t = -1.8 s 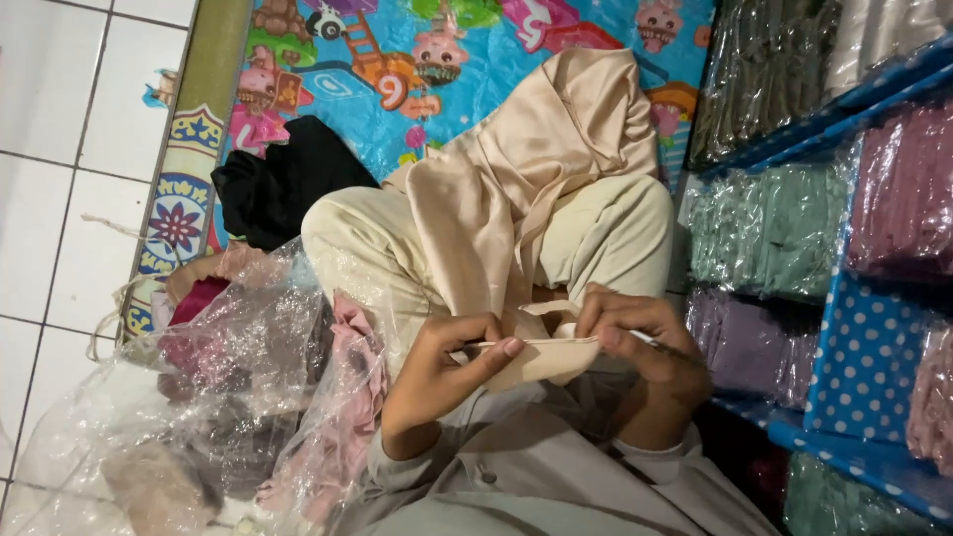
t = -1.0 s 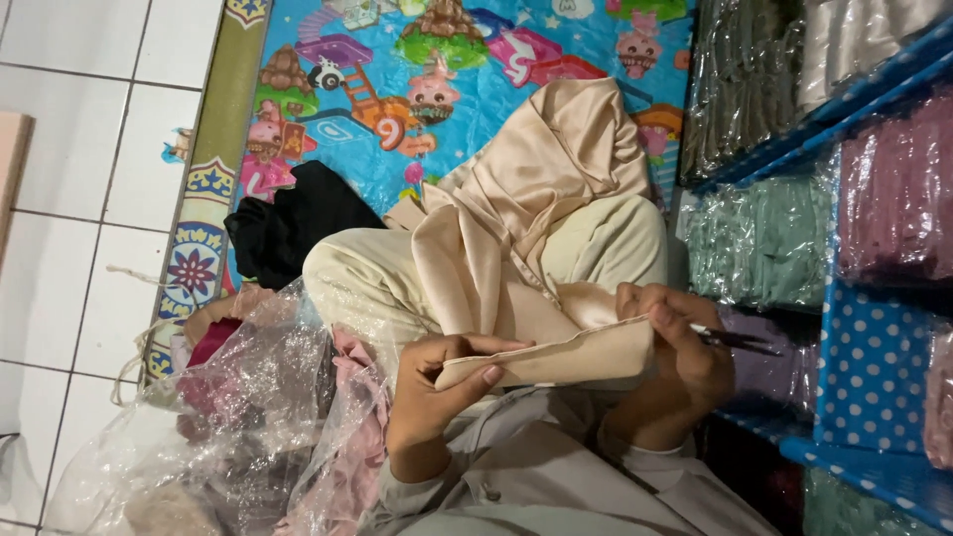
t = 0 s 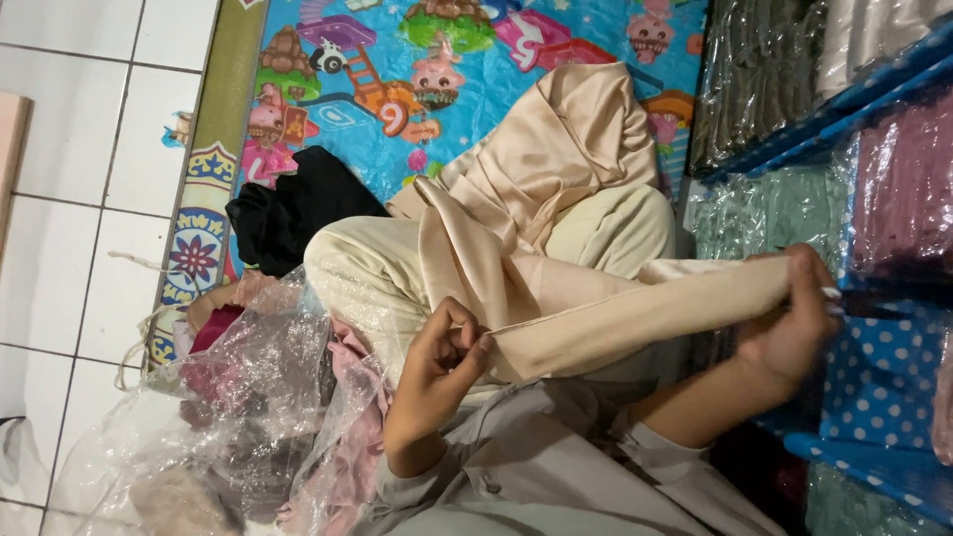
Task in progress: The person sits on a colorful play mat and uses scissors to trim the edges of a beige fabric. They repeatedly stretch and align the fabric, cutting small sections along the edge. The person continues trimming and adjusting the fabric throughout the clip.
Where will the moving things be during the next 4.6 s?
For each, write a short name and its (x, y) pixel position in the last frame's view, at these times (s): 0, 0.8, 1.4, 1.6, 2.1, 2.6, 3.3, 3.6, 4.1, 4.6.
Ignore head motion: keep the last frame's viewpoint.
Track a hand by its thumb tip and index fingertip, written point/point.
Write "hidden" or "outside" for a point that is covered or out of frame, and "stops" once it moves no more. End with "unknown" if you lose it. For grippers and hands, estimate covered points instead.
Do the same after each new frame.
beige satin fabric: (536, 223) (531, 209) (537, 202) (537, 206) (542, 209) (544, 215) stops
black-bladed thread scissors: (841, 302) (652, 318) (742, 285) (748, 297) (794, 294) (816, 294) (818, 293) (819, 285) (832, 266) (833, 258)
left hand: (491, 337)/(464, 351) (515, 322)/(524, 297) (445, 293)/(453, 316) (429, 303)/(437, 326) (467, 342)/(455, 339) (448, 342)/(449, 350) (448, 345)/(451, 356) (456, 355)/(448, 369) (454, 372)/(452, 363) (444, 352)/(458, 344)
right hand: (803, 261)/(784, 260) (602, 318)/(607, 327) (687, 266)/(683, 291) (690, 277)/(692, 305) (739, 283)/(734, 308) (773, 277)/(763, 311) (771, 274)/(760, 303) (782, 263)/(763, 297) (789, 239)/(770, 259) (799, 228)/(779, 252)

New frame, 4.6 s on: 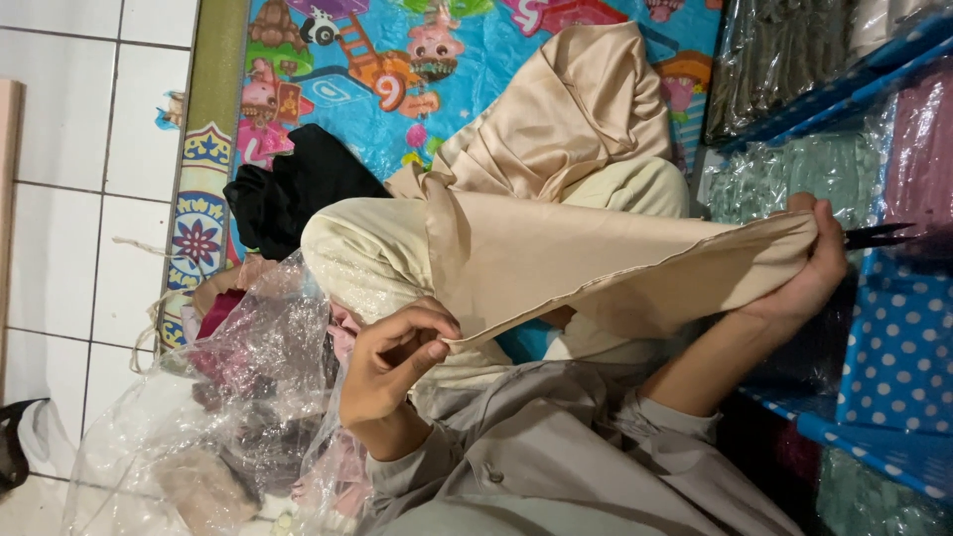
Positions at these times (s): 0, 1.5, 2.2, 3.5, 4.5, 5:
black-bladed thread scissors: (861, 237) (685, 255) (723, 222) (748, 232) (613, 319) (588, 318)
left hand: (443, 343)/(457, 335) (524, 318)/(526, 310) (525, 326)/(520, 322) (563, 330)/(574, 313) (551, 324)/(556, 318) (547, 318)/(564, 321)
right hand: (825, 204)/(802, 230) (606, 276)/(611, 265) (659, 226)/(657, 233) (691, 243)/(683, 242) (620, 328)/(591, 296) (582, 329)/(582, 293)

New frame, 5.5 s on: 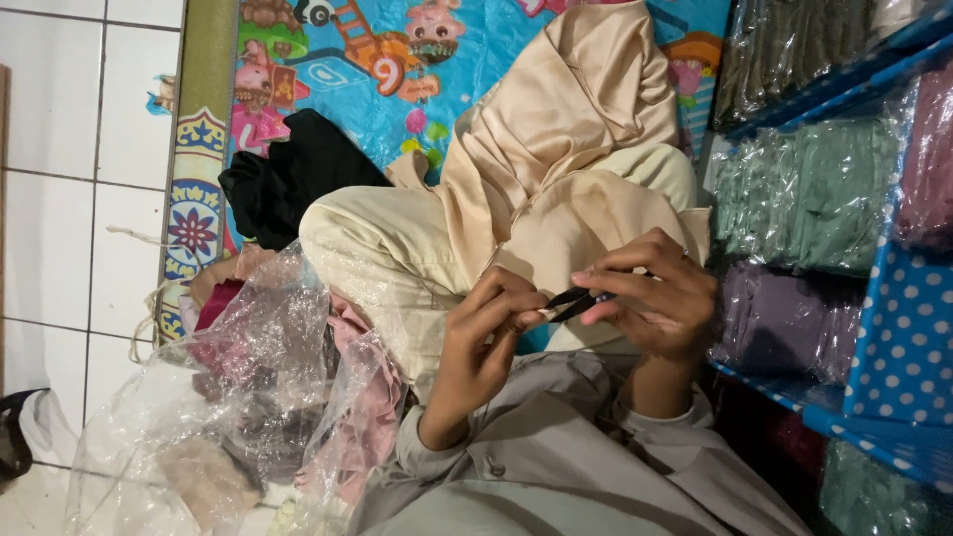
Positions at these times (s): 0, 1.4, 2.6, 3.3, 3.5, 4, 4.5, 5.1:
beige satin fabric: (563, 176) (562, 171) (562, 171) (562, 171) (561, 171) (559, 173) (559, 179) (571, 195)
black-bladed thread scissors: (581, 302) (601, 278) (578, 278) (581, 277) (593, 274) (612, 278) (670, 260) (807, 266)
left hand: (538, 304)/(557, 306) (535, 304)/(549, 291) (530, 293)/(539, 276) (529, 292)/(538, 272) (528, 290)/(537, 270) (550, 303)/(554, 299) (533, 315)/(533, 316) (533, 331)/(534, 334)
right hand: (571, 314)/(576, 281) (581, 293)/(583, 260) (567, 285)/(578, 266) (564, 282)/(574, 265) (573, 280)/(585, 261) (560, 307)/(575, 301) (623, 246)/(631, 263) (751, 228)/(743, 248)

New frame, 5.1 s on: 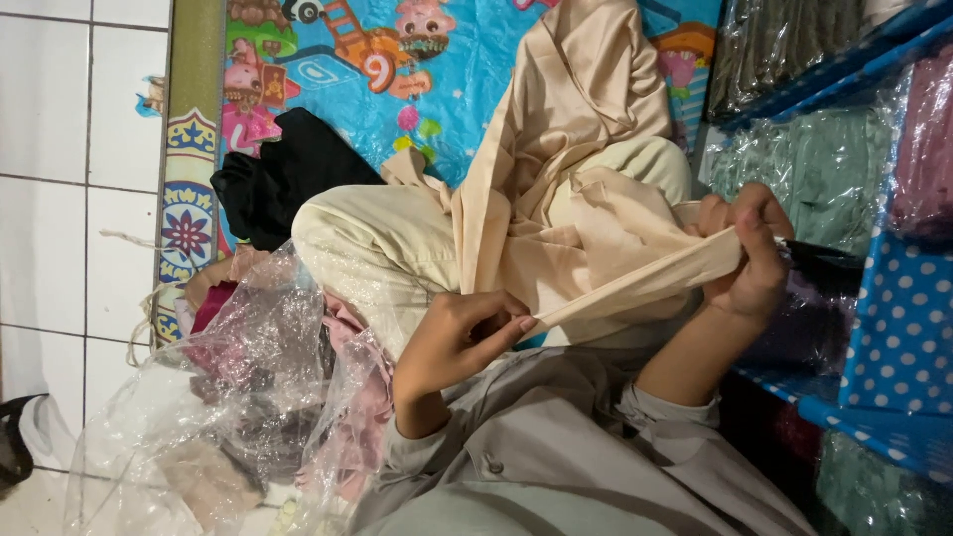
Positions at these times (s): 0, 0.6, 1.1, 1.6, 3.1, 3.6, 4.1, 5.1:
beige satin fabric: (566, 186) (571, 196) (560, 183) (567, 183) (519, 210) (511, 195) (525, 198) (531, 231)
black-bladed thread scissors: (804, 253) (839, 257) (725, 229) (624, 295) (836, 241) (655, 256) (658, 281) (840, 260)
left hand: (530, 324)/(531, 326) (486, 318)/(484, 325) (481, 307)/(488, 313) (537, 297)/(525, 306) (352, 295)/(367, 321) (496, 308)/(490, 318) (517, 301)/(508, 309) (402, 309)/(394, 330)
right hand: (747, 216)/(740, 237) (796, 207)/(777, 223) (724, 184)/(672, 184) (576, 279)/(571, 302) (760, 220)/(752, 235) (632, 242)/(590, 217) (605, 263)/(610, 287) (783, 222)/(758, 247)

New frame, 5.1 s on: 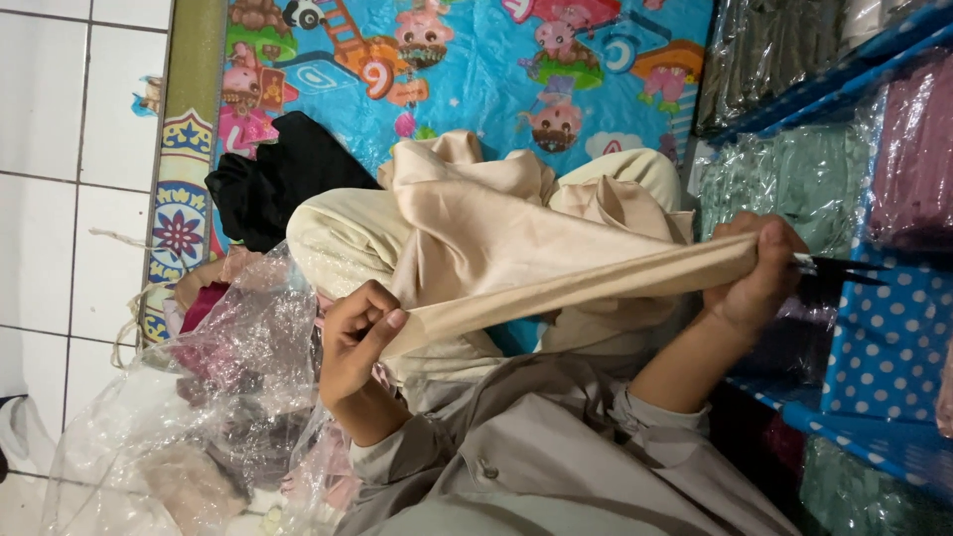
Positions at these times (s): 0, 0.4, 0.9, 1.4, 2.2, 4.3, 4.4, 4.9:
beige satin fabric: (529, 235) (534, 206) (543, 212) (552, 234) (541, 215) (520, 256) (510, 250) (504, 241)
black-bladed thread scissors: (828, 268) (591, 303) (664, 349) (743, 347) (674, 317) hidden (910, 271) (792, 276)
left hand: (400, 309)/(391, 330) (519, 303)/(505, 303) (505, 244)/(498, 243) (524, 253)/(512, 250) (569, 318)/(565, 317) (387, 327)/(372, 331) (346, 346)/(337, 361) (262, 307)/(278, 351)
right hand: (774, 231)/(749, 255) (550, 285)/(542, 303) (586, 320)/(588, 342) (690, 347)/(668, 363) (583, 308)/(587, 307) (860, 272)/(809, 235) (817, 250)/(792, 254) (692, 287)/(701, 283)

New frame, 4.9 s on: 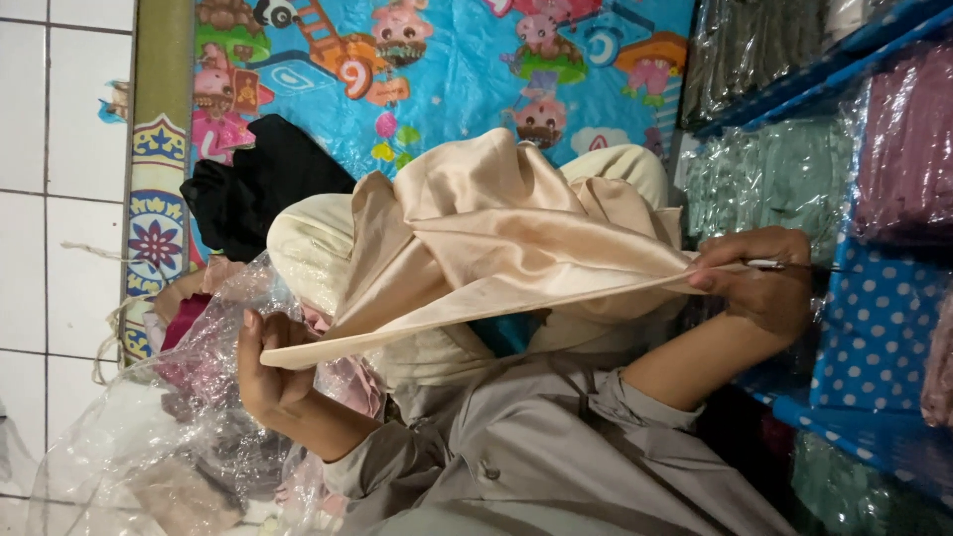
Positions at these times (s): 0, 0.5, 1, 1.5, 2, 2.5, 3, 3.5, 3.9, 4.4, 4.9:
beige satin fabric: (499, 238) (506, 233) (511, 230) (517, 228) (527, 212) (527, 230) (526, 232) (525, 234) (539, 223) (538, 229) (527, 221)
black-bladed thread scissors: (789, 265) (805, 233) (821, 217) (811, 218) (551, 274) (726, 257) (779, 235) (754, 247) (712, 259) (699, 238) (571, 315)
left hand: (252, 313)/(270, 357) (285, 298)/(288, 332) (321, 315)/(335, 331) (355, 314)/(372, 318) (490, 320)/(497, 307) (460, 313)/(431, 319) (443, 342)/(436, 335) (457, 334)/(459, 342) (588, 335)/(579, 302) (547, 330)/(559, 319) (539, 332)/(547, 319)
right hand: (690, 279)/(698, 274) (714, 241)/(716, 242) (737, 210)/(747, 215) (743, 192)/(735, 193) (500, 301)/(493, 294) (644, 252)/(641, 259) (707, 246)/(699, 261) (683, 265)/(676, 286) (635, 273)/(636, 284) (627, 236)/(628, 241) (579, 318)/(561, 288)

